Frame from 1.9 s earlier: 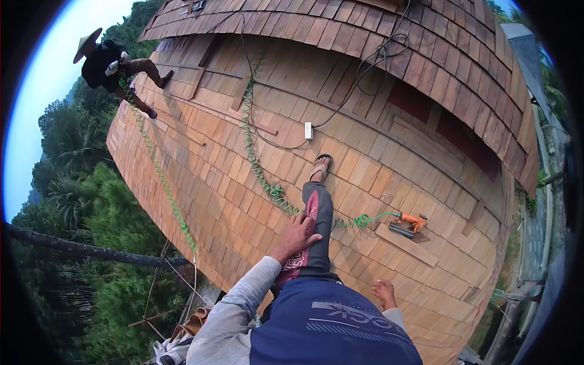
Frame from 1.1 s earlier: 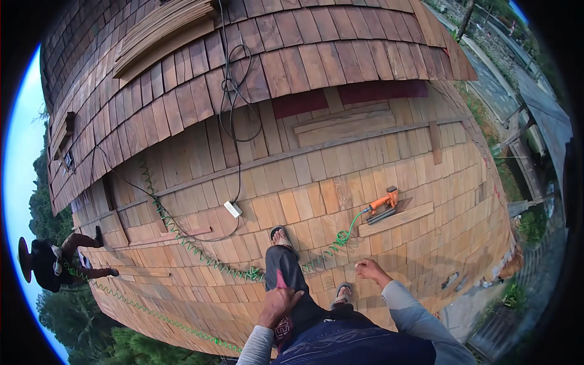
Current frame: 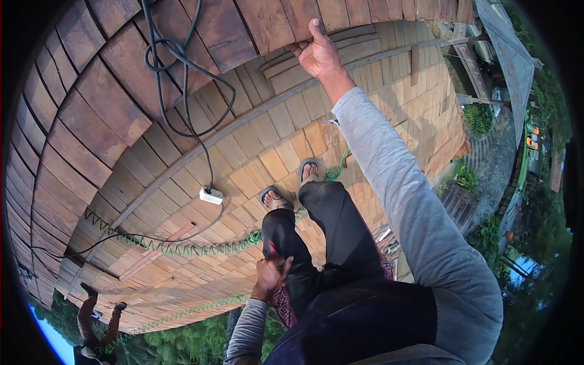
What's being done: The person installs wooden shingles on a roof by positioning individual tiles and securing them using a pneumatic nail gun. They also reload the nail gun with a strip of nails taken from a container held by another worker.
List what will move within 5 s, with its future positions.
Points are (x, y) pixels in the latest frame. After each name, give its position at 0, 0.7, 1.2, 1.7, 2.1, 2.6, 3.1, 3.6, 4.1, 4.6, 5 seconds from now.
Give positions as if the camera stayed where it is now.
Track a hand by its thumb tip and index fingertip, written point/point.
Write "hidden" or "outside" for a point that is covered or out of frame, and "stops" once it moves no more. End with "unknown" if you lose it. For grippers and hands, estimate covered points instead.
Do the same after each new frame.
left hand: (292, 258)/(281, 269) (301, 265)/(291, 275) (297, 276)/(288, 281) (308, 263)/(301, 272) (320, 262)/(313, 270) (318, 264)/(310, 272) (304, 255)/(297, 259) (292, 274)/(284, 277) (318, 273)/(311, 273) (346, 310)/(345, 318) (331, 235)/(319, 244)
right hand: (315, 18)/(301, 18) (309, 23)/(298, 35) (304, 22)/(297, 34) (312, 23)/(303, 35) (307, 22)/(295, 33) (307, 24)/(296, 34) (304, 29)/(300, 40) (289, 24)/(295, 28) (288, 28)/(294, 35) (288, 26)/(295, 38) (302, 30)/(292, 36)

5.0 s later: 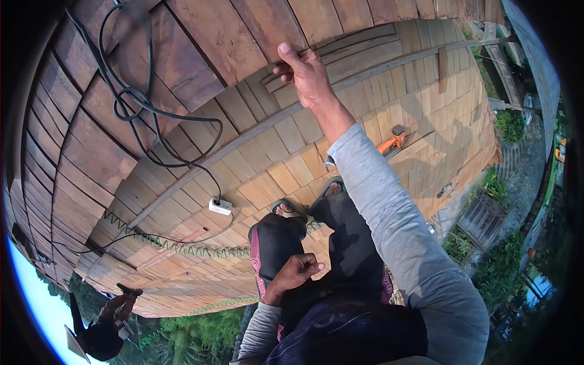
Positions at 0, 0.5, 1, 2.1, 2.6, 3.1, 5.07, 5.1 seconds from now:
long light-brown wooden shingle: hidden hidden (334, 65) (334, 65) (338, 67) (252, 88) (239, 71) (240, 72)
left hand: (322, 265)/(311, 272) (287, 140)/(286, 143) (261, 183)/(263, 182) (294, 101)/(285, 84) (297, 86)/(288, 81) (238, 130)/(234, 139) (260, 105)/(251, 97) (260, 106)/(252, 97)
right hand: (278, 45)/(273, 51) (269, 36)/(264, 46) (277, 34)/(264, 37) (313, 107)/(315, 105) (311, 106)/(314, 105) (297, 104)/(299, 89) (265, 86)/(266, 67) (265, 85)/(266, 66)

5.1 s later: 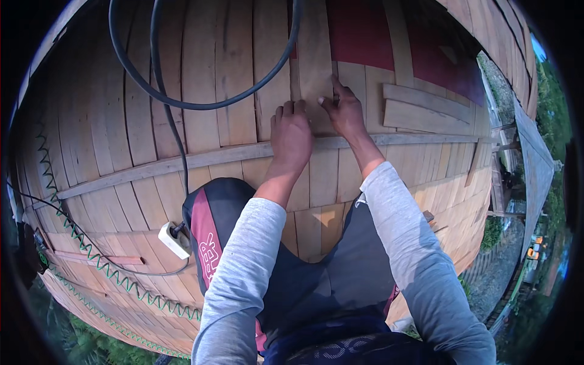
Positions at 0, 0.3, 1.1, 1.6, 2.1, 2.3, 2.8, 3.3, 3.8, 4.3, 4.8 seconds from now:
orange pneumatic nail gun: (428, 217) (428, 217) (428, 217) (424, 233) (410, 227) (433, 212) (378, 74) (351, 66) (331, 61) (355, 26) (337, 13)
long light-brown wooden shingle: (314, 50) (305, 60) (312, 41) (310, 54) stops
left hand: (305, 119)/(301, 100) (277, 148)/(277, 101) (292, 154)/(295, 108) (282, 150)/(292, 106) (287, 152)/(288, 107) (292, 156)/(294, 111) (294, 152)/(295, 105) (293, 157)/(295, 111) (294, 153)/(298, 108) stops
right hand: (320, 98)/(331, 75) (311, 99)/(321, 75) (307, 98)/(321, 75) (428, 209)/(434, 208) (404, 220)/(407, 224) (433, 211)/(438, 208) (373, 82)/(379, 66) (346, 78)/(352, 62) (328, 74)/(332, 54) (339, 5)/(342, 3) outside

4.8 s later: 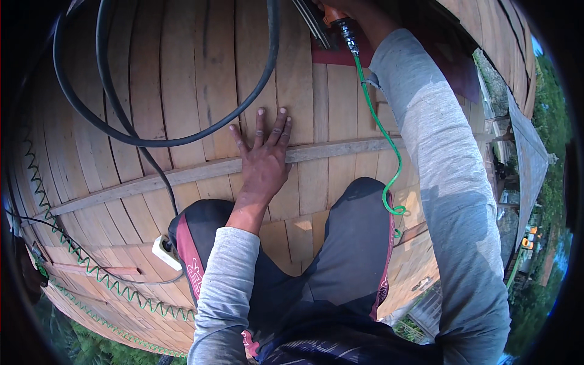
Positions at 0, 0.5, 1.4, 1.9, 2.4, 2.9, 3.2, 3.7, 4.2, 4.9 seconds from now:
orange pneumatic nail gun: (327, 14) (312, 14) hidden hidden (334, 35) (426, 199) (420, 206) stops
long pale tan wooden shingle: (423, 122) (423, 122) (423, 122) (423, 122) (423, 122) (423, 122) (428, 124) (420, 114) (322, 45) (303, 44)
right hand: outside outside (315, 2)/outside (309, 8)/outside (330, 48)/(330, 28) (414, 205)/(421, 200) (408, 207)/(415, 202) (408, 205)/(416, 199) (406, 208)/(417, 198) (405, 209)/(416, 199)

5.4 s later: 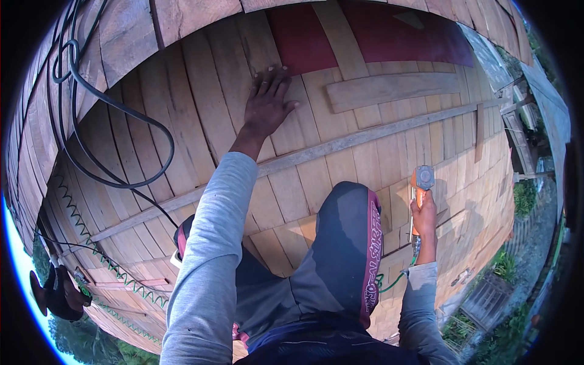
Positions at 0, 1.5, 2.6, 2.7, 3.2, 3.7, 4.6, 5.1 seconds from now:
orange pneumatic nail gun: (421, 194) (291, 81) (288, 19) (282, 24) (426, 169) (423, 206) stops
long gray-brown wooden shingle: (394, 88) (394, 88) (394, 88) (394, 88) (394, 88) (425, 101) (317, 63) (312, 84)
left hand: (298, 105)/(290, 75) (290, 171)/(280, 135) (296, 175)/(287, 135) (290, 175)/(282, 136) (294, 160)/(282, 132) (363, 113)/(360, 86) (293, 87)/(282, 88) (326, 103)/(325, 77)
right hand: (414, 202)/(424, 188) (287, 92)/(289, 72) (262, 8)/outside (256, 14)/outside (418, 174)/(425, 162) (417, 210)/(426, 200) stops

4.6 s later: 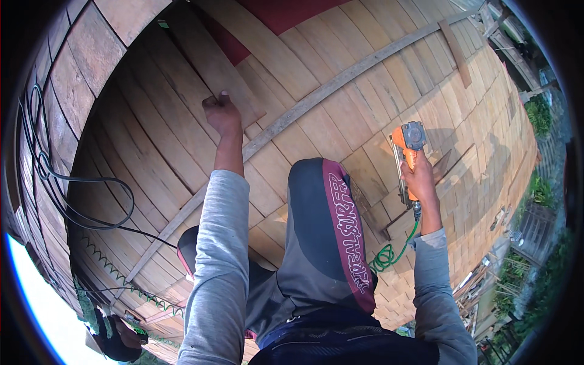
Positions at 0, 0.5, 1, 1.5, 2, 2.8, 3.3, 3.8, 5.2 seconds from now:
orange pneumatic nail gun: (410, 156) (415, 160) (415, 160) (411, 153) (262, 57) (224, 72) (226, 72) (222, 65) (400, 133)
long gray-brown wooden shingle: (214, 66) (209, 87) (205, 76) (210, 81) (197, 84) (140, 134) stops
left hand: (223, 92)/(216, 97) (256, 92)/(242, 69) (255, 100)/(242, 69) (253, 110)/(247, 86) (281, 146)/(260, 117) (269, 180)/(248, 150) (286, 204)/(274, 176) (285, 217)/(273, 204) (268, 215)/(257, 210)
right hand: (403, 162)/(410, 146) (407, 165)/(413, 149) (408, 166)/(414, 153) (406, 162)/(412, 145) (263, 68)/(266, 48) (226, 79)/(224, 63) (225, 82)/(222, 65) (224, 77)/(223, 62) (392, 136)/(411, 121)

